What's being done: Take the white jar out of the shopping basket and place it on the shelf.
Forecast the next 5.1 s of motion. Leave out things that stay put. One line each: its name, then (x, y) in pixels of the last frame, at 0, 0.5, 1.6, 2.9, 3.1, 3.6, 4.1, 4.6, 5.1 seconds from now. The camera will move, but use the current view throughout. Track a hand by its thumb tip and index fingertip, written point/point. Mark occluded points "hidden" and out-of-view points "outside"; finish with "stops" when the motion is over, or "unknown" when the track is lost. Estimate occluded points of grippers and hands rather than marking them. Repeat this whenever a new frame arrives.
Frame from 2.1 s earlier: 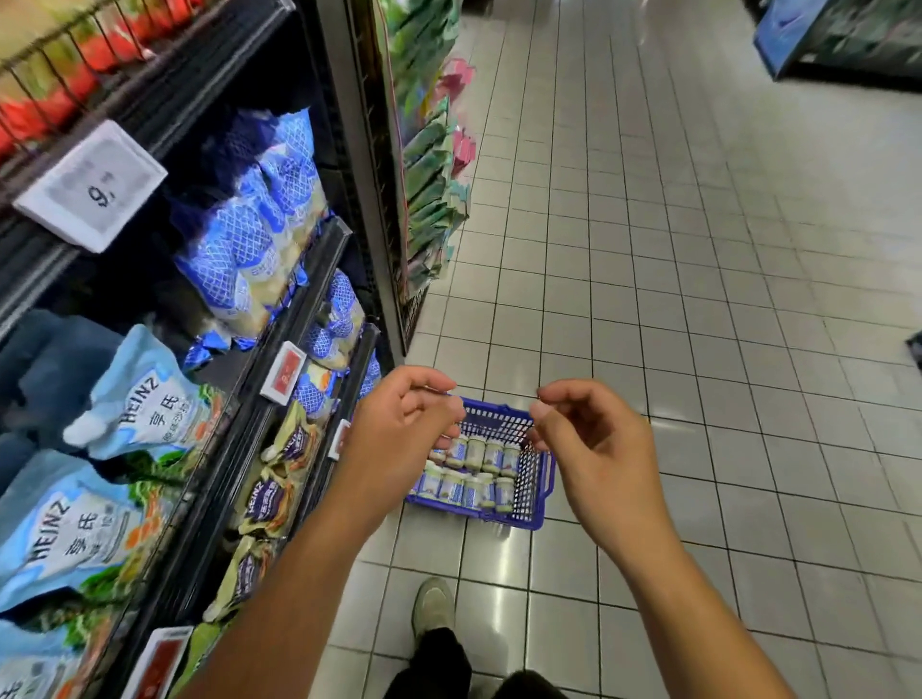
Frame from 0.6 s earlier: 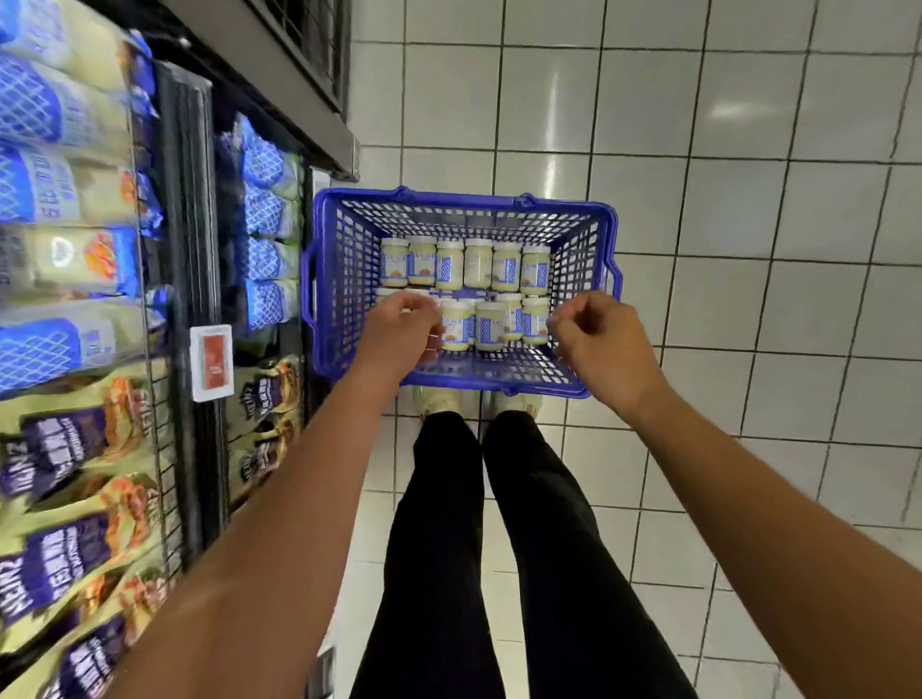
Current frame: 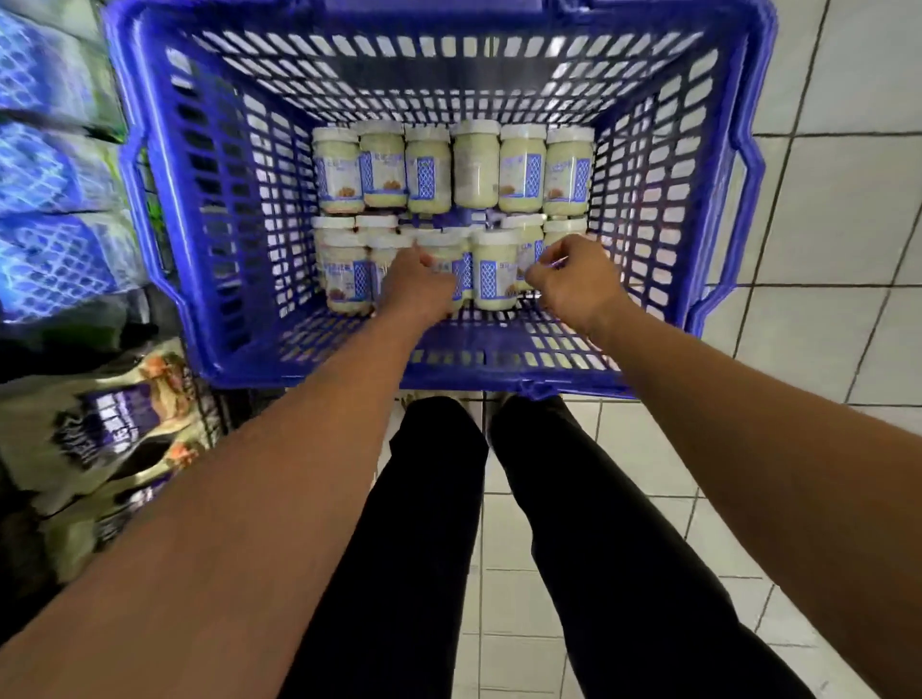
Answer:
white-lidded mayonnaise jar with blue label: (496, 270) (505, 271) (540, 266) hidden hidden hidden hidden hidden hidden
left hand: (447, 279)/(440, 270) (473, 285)/(446, 269) (498, 293)/(465, 238) unknown
right hand: (526, 266)/(539, 262) (492, 276)/(519, 269) (494, 280)/(516, 256) unknown

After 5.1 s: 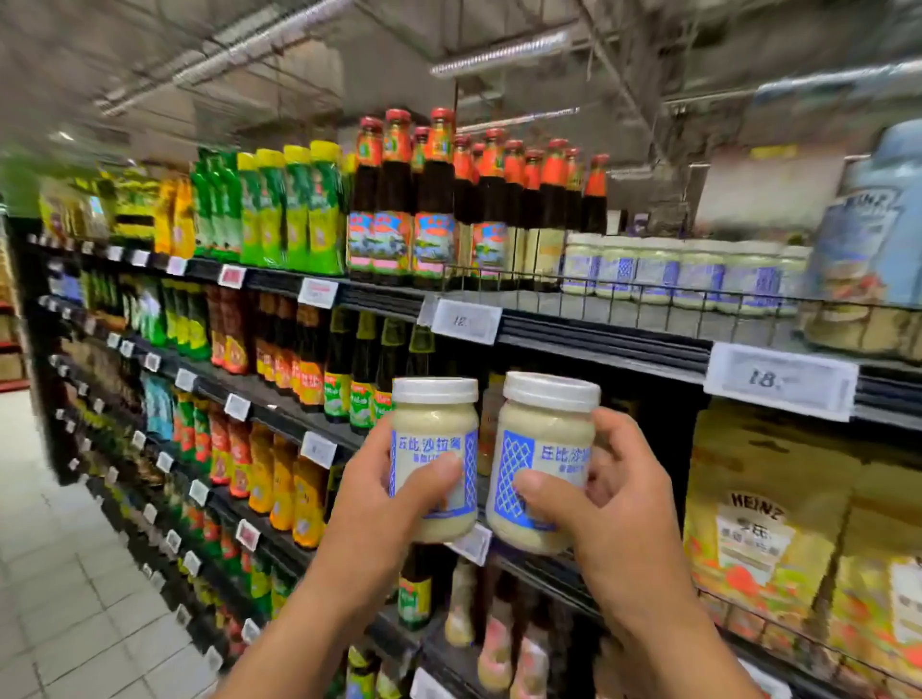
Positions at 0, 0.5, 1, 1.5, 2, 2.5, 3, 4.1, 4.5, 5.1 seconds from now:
white-lidded mayonnaise jar with blue label: (434, 458) (464, 244) (530, 196) (555, 271) (546, 278) (571, 282) (584, 281) (578, 278) (597, 275) (597, 275)
white-lidded mayonnaise jar with blue label: (543, 461) (562, 279) (637, 228) (644, 303) (631, 305) (648, 302) (650, 297) (641, 292) (669, 284) (669, 284)
left hand: (457, 462)/(452, 428) (472, 225)/(482, 213) (519, 187)/(526, 179) (535, 266)/(549, 247) (521, 267)/(541, 217) (552, 273)/(563, 227) (569, 275)/(576, 234) (585, 250)/(587, 217) (580, 216)/(579, 203) (601, 208)/(607, 203)
right hand: (520, 495)/(548, 419) (504, 263)/(544, 217) (527, 212)/(556, 187) (540, 279)/(558, 263) (534, 259)/(568, 223) (577, 266)/(598, 235) (590, 267)/(612, 239) (583, 254)/(611, 222) (556, 229)/(583, 213) (573, 237)/(579, 223)

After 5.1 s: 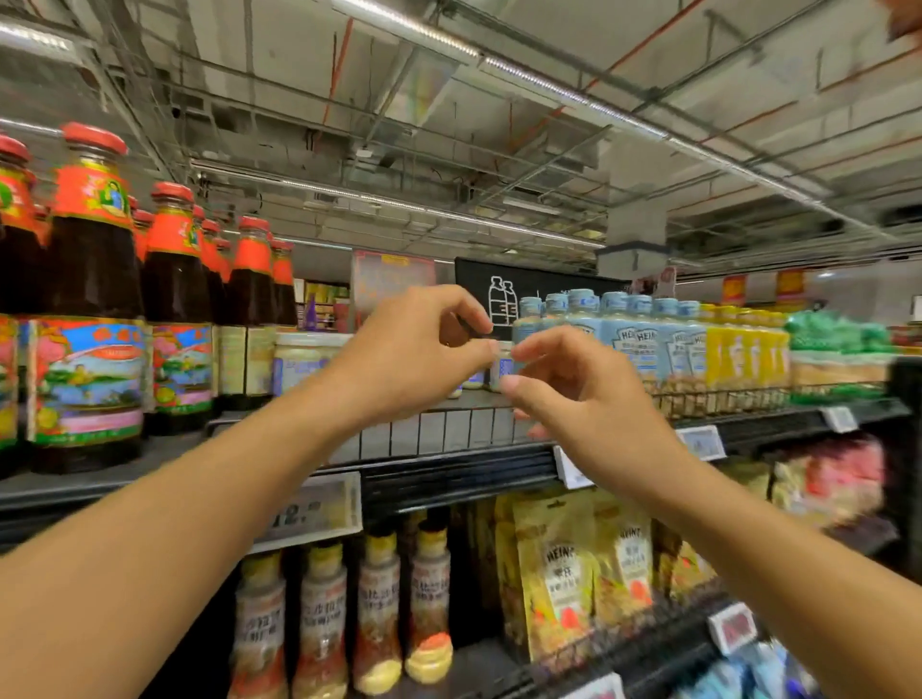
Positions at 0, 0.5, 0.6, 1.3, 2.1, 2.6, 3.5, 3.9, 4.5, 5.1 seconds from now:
left hand: (500, 341)/(492, 333) (791, 427)/(787, 421) (855, 445)/(855, 440) outside outside outside outside outside outside outside
right hand: (499, 374)/(507, 361) (818, 462)/(822, 446) (910, 486)/(897, 466) outside outside outside outside outside outside outside

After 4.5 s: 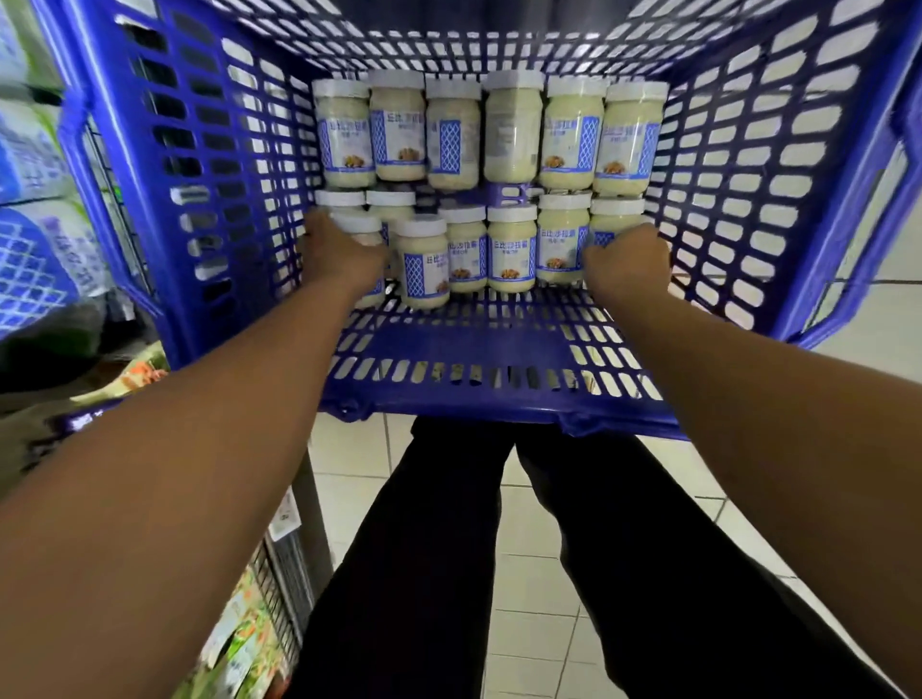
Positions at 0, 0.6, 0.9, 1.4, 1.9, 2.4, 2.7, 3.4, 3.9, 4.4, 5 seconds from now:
white-lidded mayonnaise jar with blue label: (360, 259) (359, 256) (360, 260) (398, 290) hidden hidden hidden hidden hidden hidden hidden
white-lidded mayonnaise jar with blue label: (615, 235) (602, 237) (586, 246) (609, 320) hidden hidden hidden hidden hidden hidden hidden
left hand: (391, 244)/(336, 214) (396, 262)/(341, 225) (388, 268)/(346, 229) (431, 310)/(398, 258) unknown
right hand: (592, 243)/(624, 239) (581, 238)/(626, 229) (560, 239)/(608, 242) (591, 327)/(598, 327) unknown

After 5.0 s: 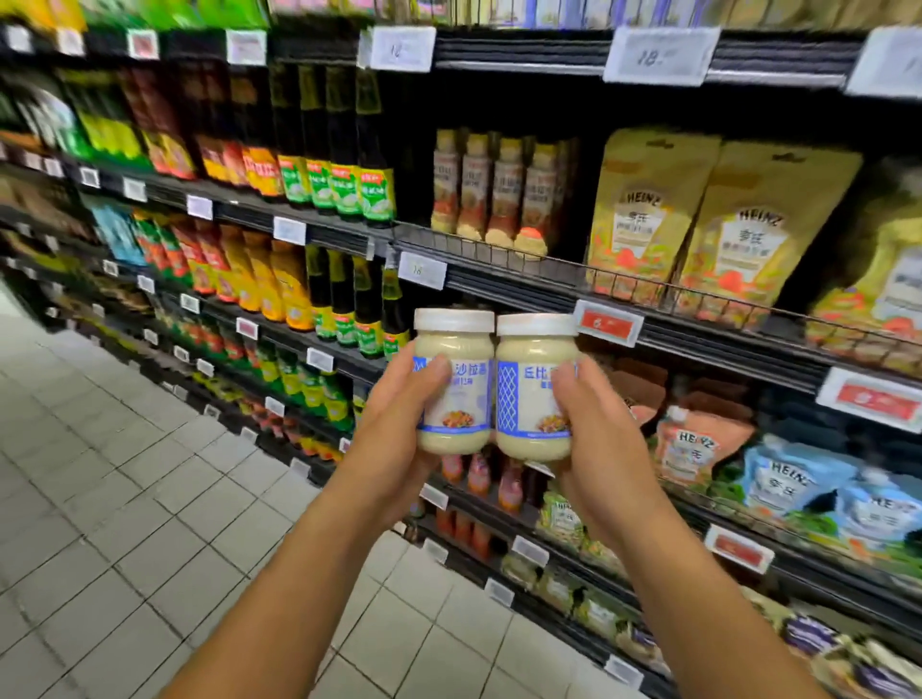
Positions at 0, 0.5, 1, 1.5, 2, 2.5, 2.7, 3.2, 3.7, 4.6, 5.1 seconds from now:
white-lidded mayonnaise jar with blue label: (452, 380) (450, 187) outside outside outside outside outside outside (588, 3) stops
white-lidded mayonnaise jar with blue label: (537, 386) (526, 178) outside outside outside outside outside outside outside (635, 0) (637, 0)
left hand: (454, 364)/(471, 348) (449, 160)/(461, 148) outside outside outside outside outside outside outside outside outside
right hand: (553, 368)/(521, 368) (534, 150)/(511, 151) outside outside outside outside outside outside outside outside outside

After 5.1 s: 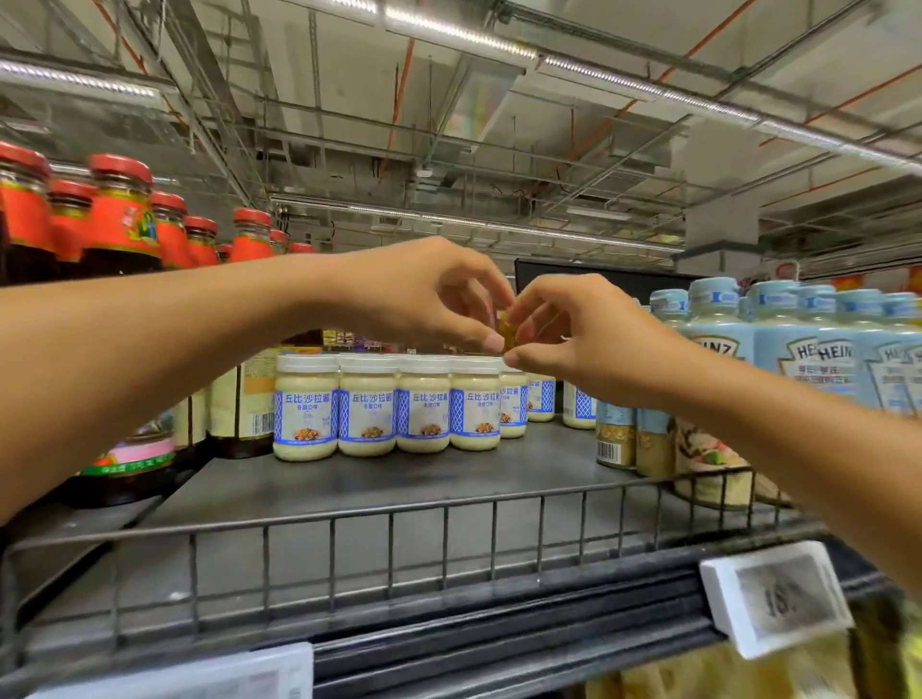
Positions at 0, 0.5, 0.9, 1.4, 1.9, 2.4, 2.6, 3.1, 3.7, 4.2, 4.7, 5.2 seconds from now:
left hand: (509, 350)/(524, 312) (815, 372)/(805, 307) outside unknown
right hand: (498, 357)/(503, 329) (803, 402)/(815, 349) outside unknown

